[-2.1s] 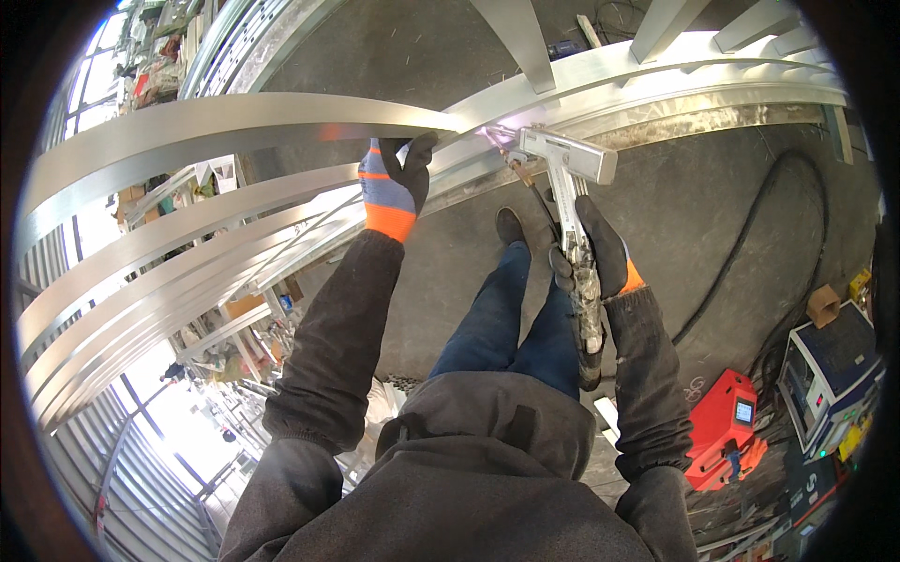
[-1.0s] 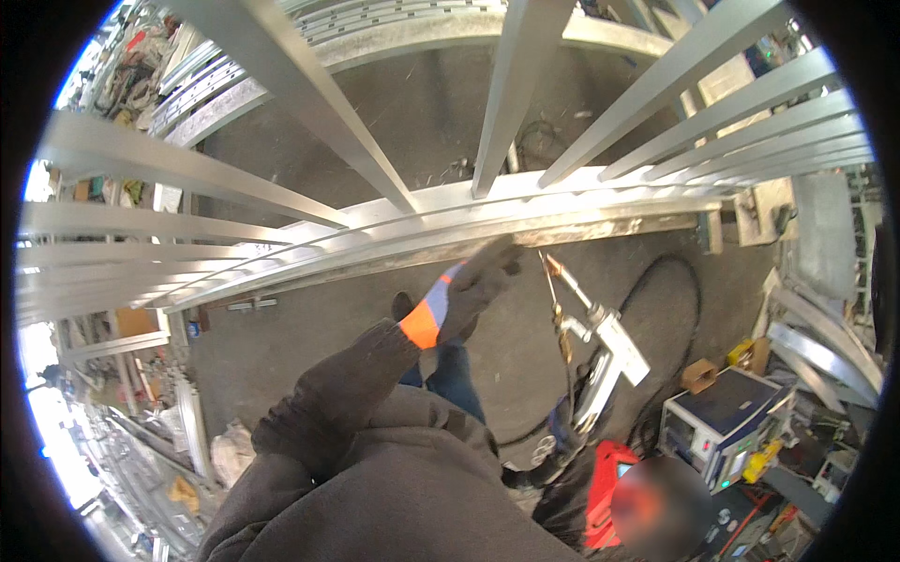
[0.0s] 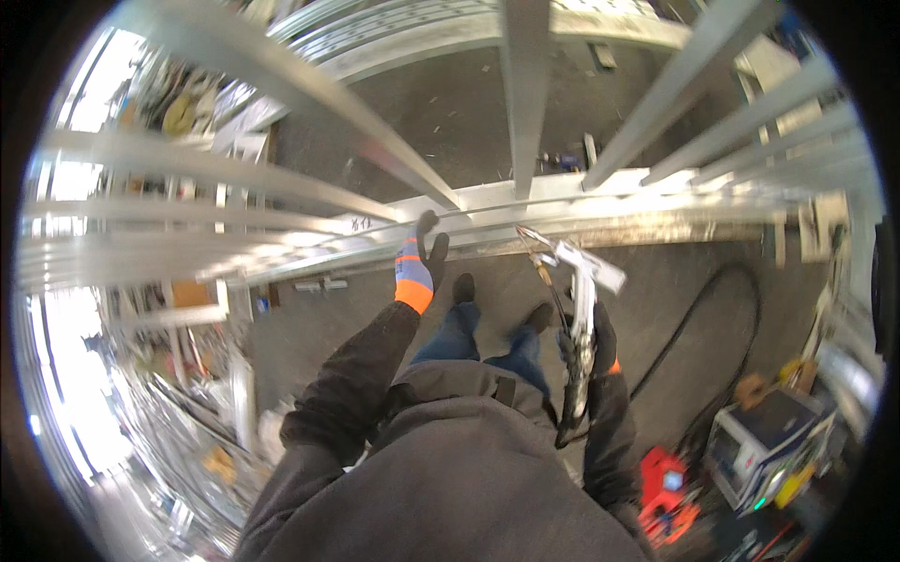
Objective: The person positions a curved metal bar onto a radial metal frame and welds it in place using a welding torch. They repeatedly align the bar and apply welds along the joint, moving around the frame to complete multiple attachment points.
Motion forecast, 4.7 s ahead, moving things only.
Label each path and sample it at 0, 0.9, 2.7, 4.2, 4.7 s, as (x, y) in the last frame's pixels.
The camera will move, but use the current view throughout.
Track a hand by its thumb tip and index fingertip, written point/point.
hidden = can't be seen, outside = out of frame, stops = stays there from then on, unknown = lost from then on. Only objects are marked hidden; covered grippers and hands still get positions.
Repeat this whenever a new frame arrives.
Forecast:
silver handheld laser welding torch: (584, 312) (516, 285) (523, 292) (454, 288) (453, 289)
left hand: (442, 241)/(430, 219) (438, 208)/(434, 200) (428, 215)/(425, 201) (365, 220)/(362, 212) (366, 218)/(361, 210)
right hand: (600, 305)/(569, 297) (531, 273)/(507, 284) (537, 286)/(511, 295) (470, 280)/(446, 287) (471, 282)/(448, 290)

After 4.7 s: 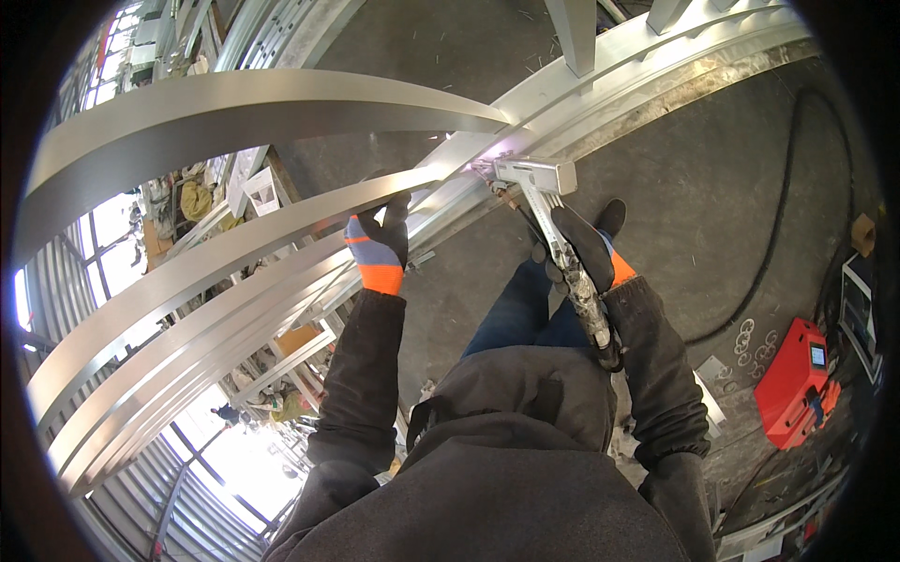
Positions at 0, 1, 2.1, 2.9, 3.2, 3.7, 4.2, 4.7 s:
silver handheld laser welding torch: (547, 228) (580, 290) (586, 292) (527, 268) (513, 271) (506, 263) (503, 262) (495, 261)
left hand: (401, 194)/(392, 186) (417, 194)/(396, 189) (513, 337)/(511, 300) (390, 271)/(365, 247) (392, 220)/(378, 213) (383, 220)/(380, 212) (389, 220)/(384, 209) (392, 220)/(388, 208)
right hand: (565, 211)/(542, 231) (591, 301)/(573, 291) (590, 294)/(580, 295) (536, 257)/(514, 245) (527, 261)/(505, 277) (522, 251)/(493, 260) (517, 250)/(493, 268) (507, 253)/(489, 267)

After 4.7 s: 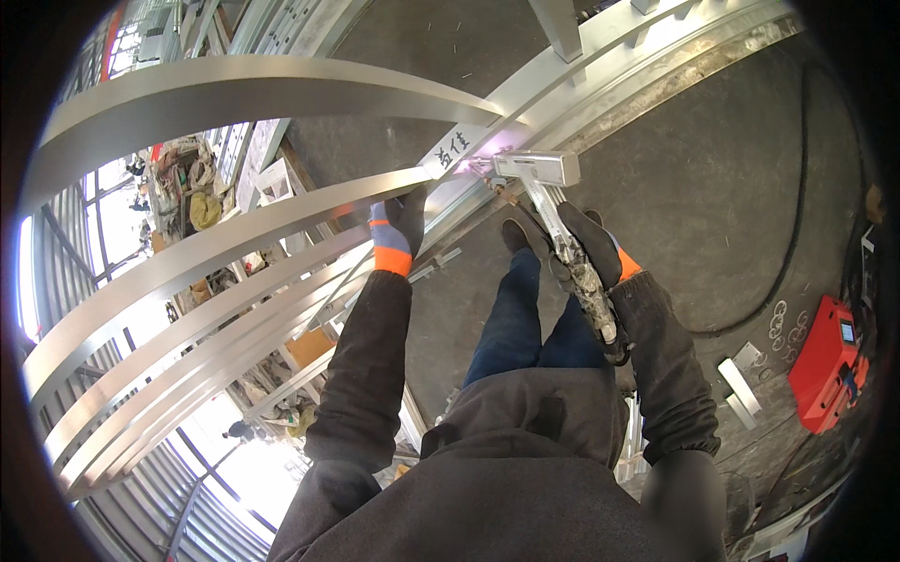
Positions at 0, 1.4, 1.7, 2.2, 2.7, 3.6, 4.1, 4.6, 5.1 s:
silver handheld laser welding torch: (550, 221) (530, 272) (503, 267) (493, 268) (488, 270) (506, 277) (590, 285) (591, 303) (557, 316)
left hand: (422, 190)/(416, 179) (361, 253)/(349, 247) (357, 243)/(352, 233) (359, 243)/(351, 232) (361, 242)/(355, 233) (372, 233)/(366, 224) (233, 332)/(223, 344) (203, 330)/(220, 327) (206, 337)/(217, 330)
right hand: (565, 208)/(542, 229) (549, 261)/(521, 280) (518, 255)/(493, 269) (507, 253)/(485, 272) (506, 253)/(485, 273) (516, 260)/(499, 285) (604, 290)/(584, 280) (600, 316)/(585, 303) (566, 324)/(554, 301)

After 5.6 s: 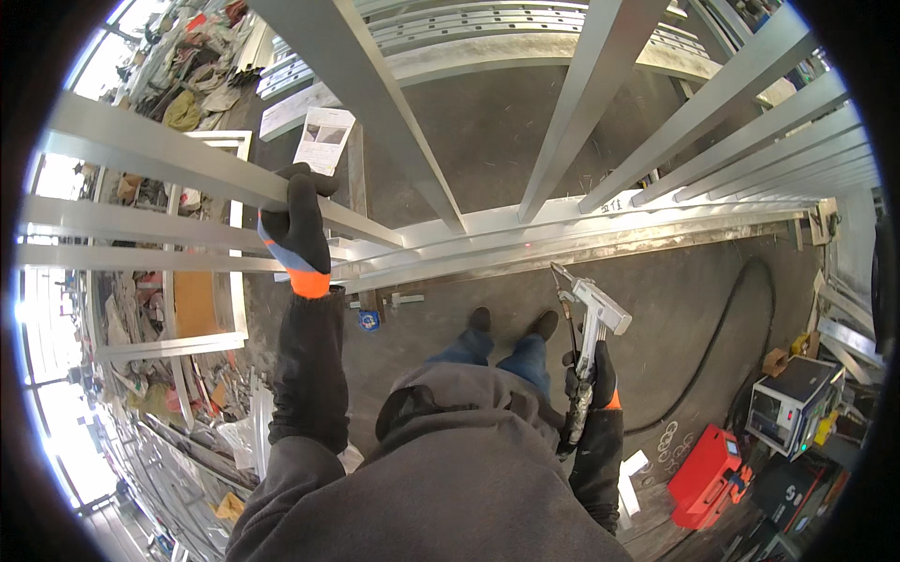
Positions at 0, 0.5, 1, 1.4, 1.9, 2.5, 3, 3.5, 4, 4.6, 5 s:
silver handheld laser welding torch: (589, 344) (552, 323) (537, 305) (533, 299) (527, 298) (531, 301) (531, 321) (487, 310) (482, 308) stops
left hand: (298, 178)/(304, 165) (393, 262)/(371, 236) (440, 224)/(432, 215) (440, 223)/(433, 214) (435, 226)/(433, 213) (439, 223)/(434, 213) (395, 259)/(393, 247) (374, 238)/(367, 224) (380, 232)/(377, 225) (388, 231)/(384, 226) (391, 228)/(383, 219)
right hand: (603, 344)/(584, 332) (569, 320)/(543, 327) (554, 300)/(526, 295) (549, 296)/(521, 295) (542, 294)/(513, 300) (547, 297)/(518, 301) (548, 325)/(515, 338) (506, 306)/(473, 312) (500, 301)/(471, 296) (491, 301)/(469, 316) (491, 306)/(470, 315)

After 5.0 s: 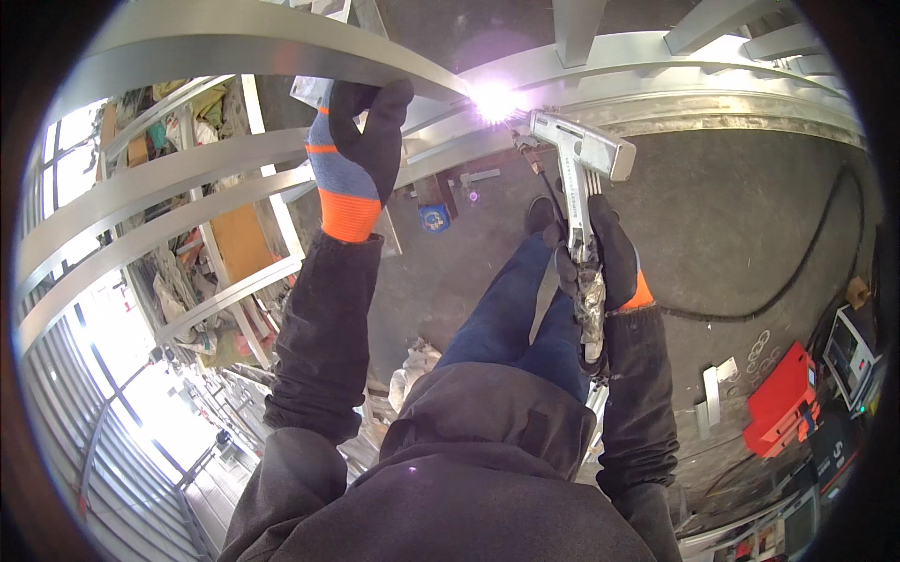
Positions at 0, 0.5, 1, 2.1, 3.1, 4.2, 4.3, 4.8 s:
silver handheld laser welding torch: (577, 204) (582, 244) (582, 264) (504, 202) (499, 200) (544, 251) (556, 261) (734, 305)
left hand: (401, 86)/(386, 76) (431, 160)/(402, 123) (377, 180)/(335, 169) (353, 138)/(337, 131) (353, 139)/(340, 129) (377, 147)/(350, 125) (383, 152)/(349, 128) (473, 153)/(446, 105)
right hand: (601, 196)/(566, 209) (604, 253)/(565, 269) (607, 267)/(569, 265) (525, 196)/(488, 203) (517, 194)/(484, 196) (570, 247)/(526, 273) (584, 261)/(537, 279) (757, 329)/(721, 281)

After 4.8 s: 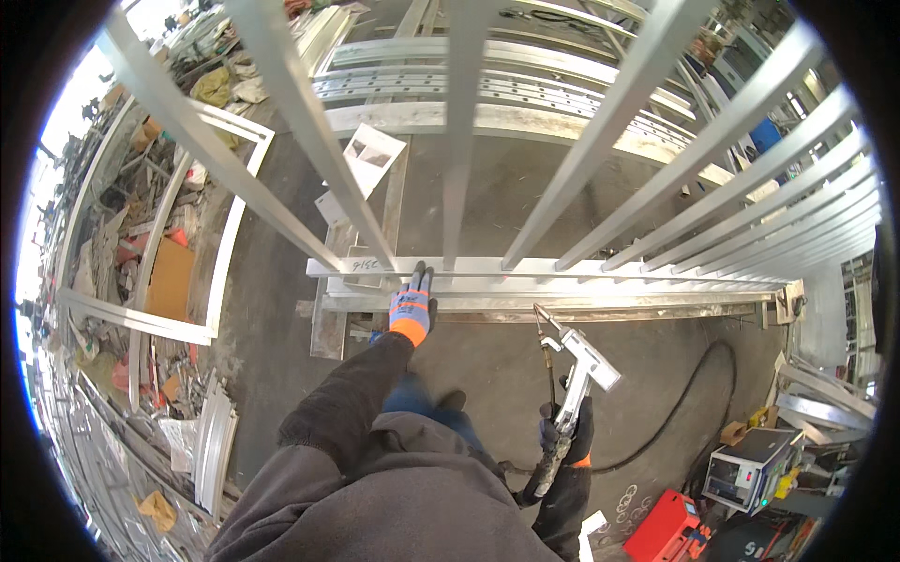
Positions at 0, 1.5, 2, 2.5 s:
silver handheld laser welding torch: (575, 391) (564, 331) stops
left hand: (430, 303)/(427, 269) (438, 320)/(451, 283) stops
right hand: (592, 399)/(567, 381) (582, 328)/(552, 339) (584, 329)/(553, 340) (586, 335)/(557, 345)

